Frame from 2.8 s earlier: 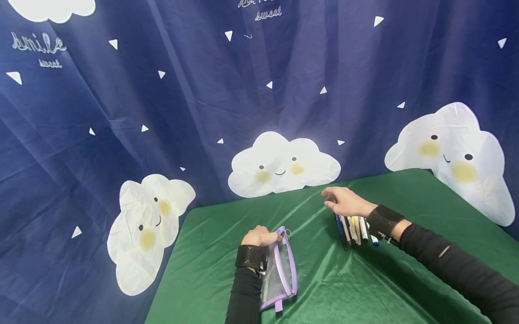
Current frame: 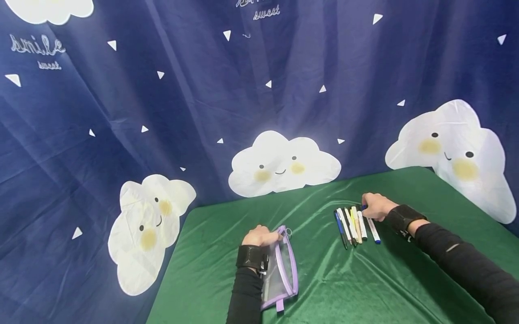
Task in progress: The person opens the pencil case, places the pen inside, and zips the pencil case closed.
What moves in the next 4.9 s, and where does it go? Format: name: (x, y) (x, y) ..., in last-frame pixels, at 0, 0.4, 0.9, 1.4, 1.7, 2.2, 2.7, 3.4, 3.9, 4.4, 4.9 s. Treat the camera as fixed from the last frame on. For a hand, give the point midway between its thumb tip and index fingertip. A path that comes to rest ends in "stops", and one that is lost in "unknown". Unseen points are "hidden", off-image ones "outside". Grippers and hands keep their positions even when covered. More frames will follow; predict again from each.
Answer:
white marker with blue cap: (372, 226) (373, 218) (368, 210) (358, 204) (353, 203) (341, 204) (326, 206) (312, 212) (303, 215) (294, 222) (288, 230)
right hand: (365, 210) (366, 203) (361, 194) (354, 188) (349, 187) (340, 188) (328, 189) (316, 196) (308, 200) (300, 207) (295, 216)

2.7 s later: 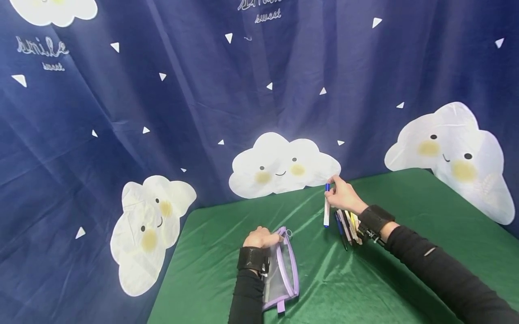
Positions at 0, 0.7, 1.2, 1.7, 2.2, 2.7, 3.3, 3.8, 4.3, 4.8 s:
white marker with blue cap: (327, 206) (313, 212) (304, 215) (295, 222) (290, 230) (287, 235) (284, 241) (281, 245) (279, 249) hidden
right hand: (329, 190) (316, 197) (308, 201) (301, 207) (295, 216) (293, 223) (291, 229) (288, 235) (285, 242) (282, 250)

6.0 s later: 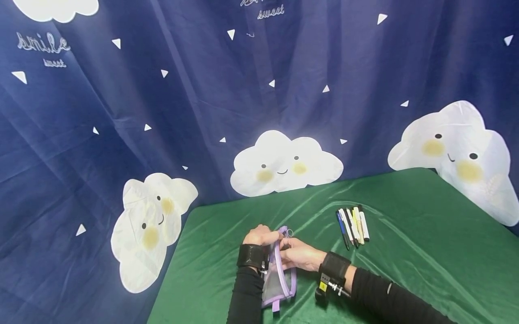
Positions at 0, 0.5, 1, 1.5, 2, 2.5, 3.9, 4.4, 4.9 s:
right hand: (278, 257) (277, 257) (275, 265) (276, 276) (280, 282) (282, 285) (274, 284) (271, 281) (280, 261)

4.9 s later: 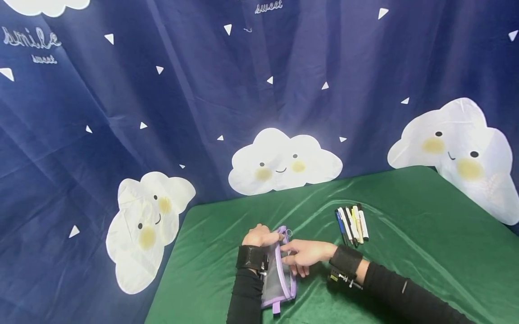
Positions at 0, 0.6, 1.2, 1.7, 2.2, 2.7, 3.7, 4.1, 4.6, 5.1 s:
right hand: (279, 261) (293, 240) (311, 216) (326, 202) (342, 191) (351, 188) (360, 198) (363, 208) (362, 208) (365, 204)

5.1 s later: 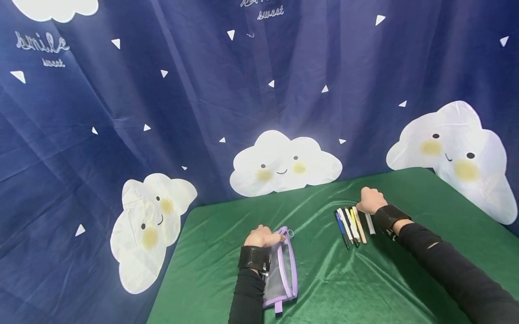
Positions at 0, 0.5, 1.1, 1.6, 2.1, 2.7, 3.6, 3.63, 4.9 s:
white marker with black cap: (369, 221) (360, 208) (347, 208) (334, 214) (320, 220) (311, 220) (294, 231) (293, 232) (281, 250)
right hand: (365, 204) (361, 193) (344, 187) (330, 191) (316, 197) (312, 198) (303, 212) (302, 212) (289, 237)

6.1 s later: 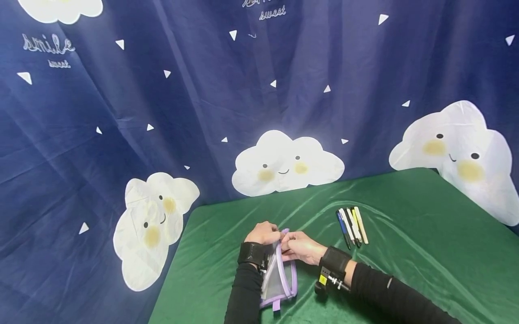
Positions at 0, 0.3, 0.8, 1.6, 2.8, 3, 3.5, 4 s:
right hand: (282, 250) (282, 254) (279, 257) (275, 263) unknown

